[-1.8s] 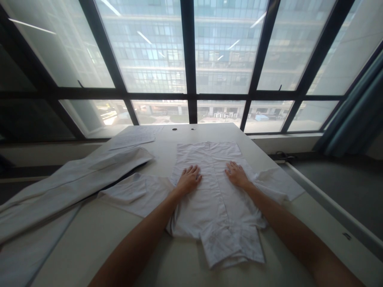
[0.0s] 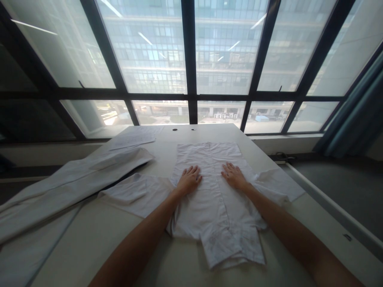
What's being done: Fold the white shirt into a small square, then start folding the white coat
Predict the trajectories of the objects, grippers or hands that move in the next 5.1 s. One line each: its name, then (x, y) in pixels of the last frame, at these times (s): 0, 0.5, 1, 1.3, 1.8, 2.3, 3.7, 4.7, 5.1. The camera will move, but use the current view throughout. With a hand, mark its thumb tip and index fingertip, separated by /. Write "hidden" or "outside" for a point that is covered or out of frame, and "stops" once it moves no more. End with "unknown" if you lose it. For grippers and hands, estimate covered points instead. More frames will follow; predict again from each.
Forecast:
left hand: (201, 176)/(201, 169) (202, 182)/(202, 172) (201, 206)/(203, 192) (207, 180)/(207, 169) (211, 170)/(210, 163) (212, 170)/(211, 163) (198, 157)/(198, 153) (191, 157)/(189, 152) (203, 163)/(204, 155)
right hand: (222, 173)/(223, 165) (223, 175)/(223, 166) (229, 197)/(226, 185) (223, 183)/(220, 174) (219, 164)/(219, 158) (218, 159)/(217, 153) (214, 160)/(215, 155) (214, 161)/(214, 155) (202, 158)/(199, 154)

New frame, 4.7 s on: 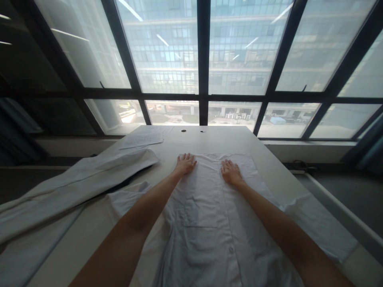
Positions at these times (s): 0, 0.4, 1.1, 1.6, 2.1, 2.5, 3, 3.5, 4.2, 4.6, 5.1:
white button-up shirt: (222, 214) (222, 214) (222, 214) (222, 214) (222, 214) (222, 214) (222, 214) (222, 214) (222, 214) (221, 201) (220, 200)
left hand: (197, 162)/(196, 156) (210, 170)/(212, 161) (211, 168)/(212, 161) (211, 168)/(211, 161) (192, 160)/(189, 155) (198, 176)/(197, 167) (196, 244)/(202, 219) (201, 223)/(205, 204) (204, 218)/(208, 200) (232, 207)/(232, 193) (230, 209)/(232, 196)
right hand: (222, 168)/(223, 162) (209, 165)/(206, 160) (214, 163)/(213, 157) (238, 156)/(240, 151) (223, 166)/(223, 159) (225, 164)/(224, 158) (246, 218)/(241, 203) (246, 204)/(244, 190) (261, 200)/(255, 189) (315, 205)/(313, 197) (322, 209)/(317, 205)

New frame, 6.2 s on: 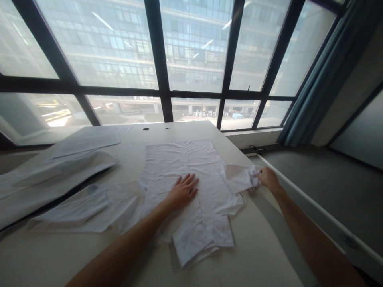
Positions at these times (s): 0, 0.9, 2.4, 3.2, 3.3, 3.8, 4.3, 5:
left hand: (196, 190)/(199, 180) (200, 181)/(198, 175) (163, 168)/(159, 161) unknown
right hand: (259, 175)/(257, 176) (242, 167)/(238, 167) (228, 167)/(224, 163) (224, 165)/(220, 163) (224, 166)/(221, 163) (225, 165)/(221, 162) (227, 164)/(222, 163) (217, 175)/(217, 167)

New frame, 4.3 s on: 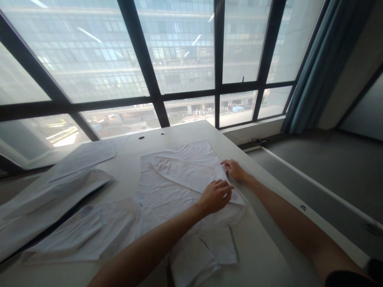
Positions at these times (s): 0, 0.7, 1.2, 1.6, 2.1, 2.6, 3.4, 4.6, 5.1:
left hand: (231, 192)/(234, 188) (213, 184)/(215, 174) (214, 183)/(216, 174) (214, 183)/(216, 173) (214, 183)/(215, 173) (218, 182)/(222, 171) (176, 162)/(176, 157) (176, 162)/(176, 157) (169, 160)/(170, 160)
right hand: (226, 165)/(221, 164) (216, 178)/(217, 169) (224, 172)/(218, 164) (228, 202)/(223, 186) (216, 177)/(215, 169) (220, 179)/(218, 169) (223, 177)/(225, 168) (230, 167)/(228, 166) (221, 171)/(214, 165)

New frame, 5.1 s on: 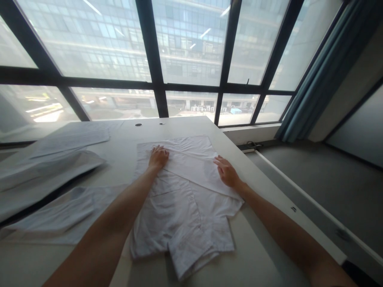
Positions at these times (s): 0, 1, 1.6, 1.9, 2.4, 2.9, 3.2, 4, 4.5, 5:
white button-up shirt: (186, 186) (186, 186) (186, 186) (186, 186) (186, 186) (186, 186) (175, 204) (164, 213) (167, 210) (171, 206)
left hand: (167, 151)/(167, 151) (207, 172)/(208, 162) (170, 156)/(170, 151) (172, 160)/(171, 154) (182, 183)/(184, 173) (106, 209)/(110, 194) (58, 222)/(73, 204) (38, 218)/(34, 222) (94, 221)/(91, 227) (114, 227)/(113, 232)
right hand: (220, 167)/(213, 161) (212, 177)/(210, 167) unknown

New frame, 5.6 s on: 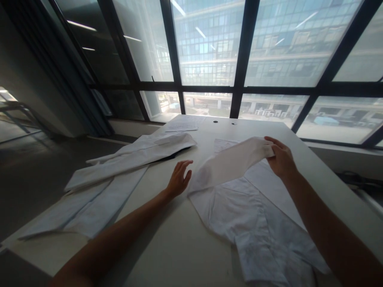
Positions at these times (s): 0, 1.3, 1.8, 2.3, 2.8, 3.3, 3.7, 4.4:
left hand: (190, 171)/(193, 163) (206, 180)/(211, 173) (209, 175)/(212, 172) (208, 176)/(210, 178) (223, 204)/(232, 191) (220, 218)/(233, 198) (224, 212)/(236, 198) (221, 216)/(231, 212)
right hand: (266, 144)/(265, 138) (284, 138)/(289, 138) unknown

